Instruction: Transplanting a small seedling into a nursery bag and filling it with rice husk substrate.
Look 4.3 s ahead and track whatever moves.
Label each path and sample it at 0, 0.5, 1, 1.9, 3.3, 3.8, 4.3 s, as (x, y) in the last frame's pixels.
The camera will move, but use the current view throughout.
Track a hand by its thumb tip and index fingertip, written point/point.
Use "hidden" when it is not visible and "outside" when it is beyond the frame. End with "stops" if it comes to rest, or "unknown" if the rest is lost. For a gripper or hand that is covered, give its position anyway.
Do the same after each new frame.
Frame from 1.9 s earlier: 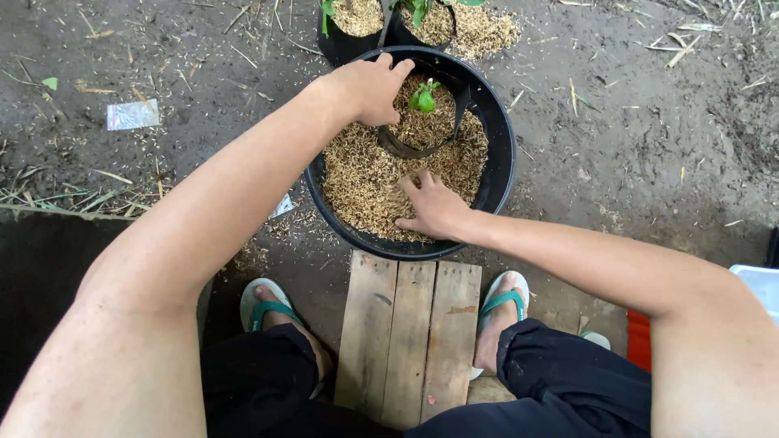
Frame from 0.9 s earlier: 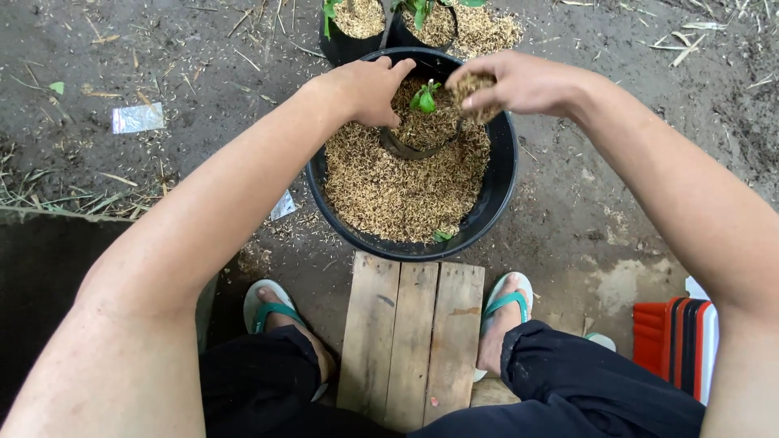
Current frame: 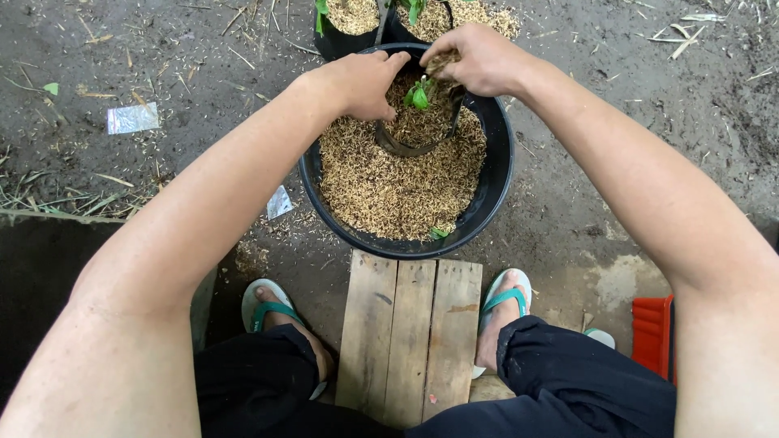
left hand: (394, 117)/(408, 47) (389, 114)/(403, 49) (390, 113)/(403, 45) (382, 110)/(410, 55) (372, 99)/(403, 60) stops
right hand: (440, 76)/(419, 67) (429, 84)/(406, 59) (431, 76)/(415, 67) (454, 127)/(433, 106) (424, 154)/(405, 125) (408, 168)/(384, 107) (408, 161)/(385, 106)

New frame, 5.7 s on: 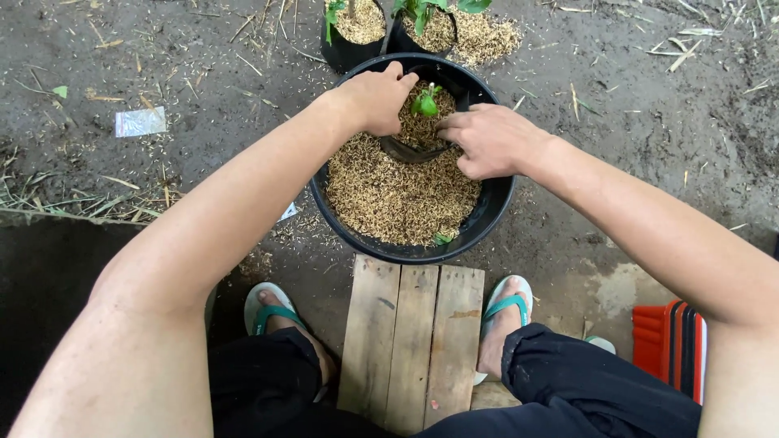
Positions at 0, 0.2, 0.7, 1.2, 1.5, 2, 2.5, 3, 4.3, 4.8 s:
left hand: (394, 125)/(416, 72) (403, 144)/(412, 65) (396, 142)/(411, 66) (400, 144)/(409, 63) (402, 140)/(418, 63) (399, 136)/(414, 59) (396, 137)/(415, 59) (397, 135)/(411, 56) (383, 107)/(413, 66) (394, 98)/(422, 59)
right hand: (462, 158)/(439, 132) (459, 171)/(426, 136) (438, 168)/(411, 135) (458, 154)/(433, 116) (462, 137)/(434, 99) (459, 121)/(428, 112) (458, 119)/(439, 115) (458, 140)/(446, 127) (440, 168)/(414, 143) (419, 229)/(439, 167)

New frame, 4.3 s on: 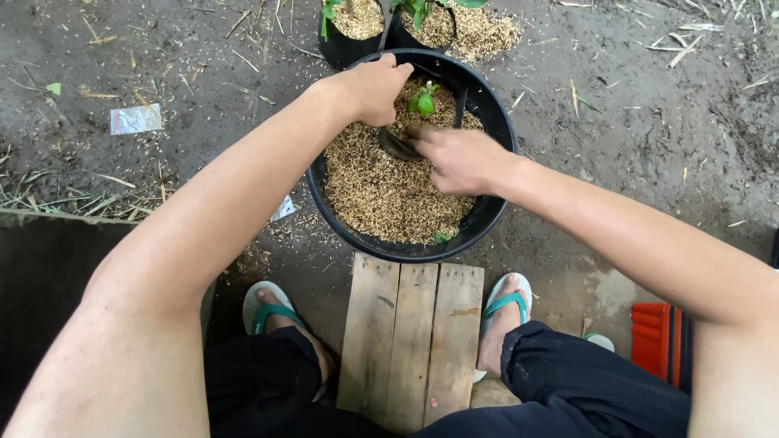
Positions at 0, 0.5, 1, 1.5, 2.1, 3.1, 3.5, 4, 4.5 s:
handful of rice husk substrate: hidden hidden hidden (458, 183) (469, 156) (467, 86) (463, 77) (462, 72) hidden
left hand: (381, 106)/(411, 64) (391, 97)/(420, 57) (388, 95)/(414, 57) (388, 98)/(416, 58) (389, 97)/(414, 56) (401, 97)/(425, 53) (403, 98)/(423, 50) (397, 95)/(418, 49) (396, 93)/(417, 50)
right hand: (439, 168)/(412, 142) (418, 228)/(437, 166) (447, 170)/(458, 127) (434, 222)/(435, 169) (465, 171)/(451, 144) (465, 99)/(446, 85) (457, 85)/(440, 77) (451, 80)/(444, 71) (444, 83)/(441, 78)

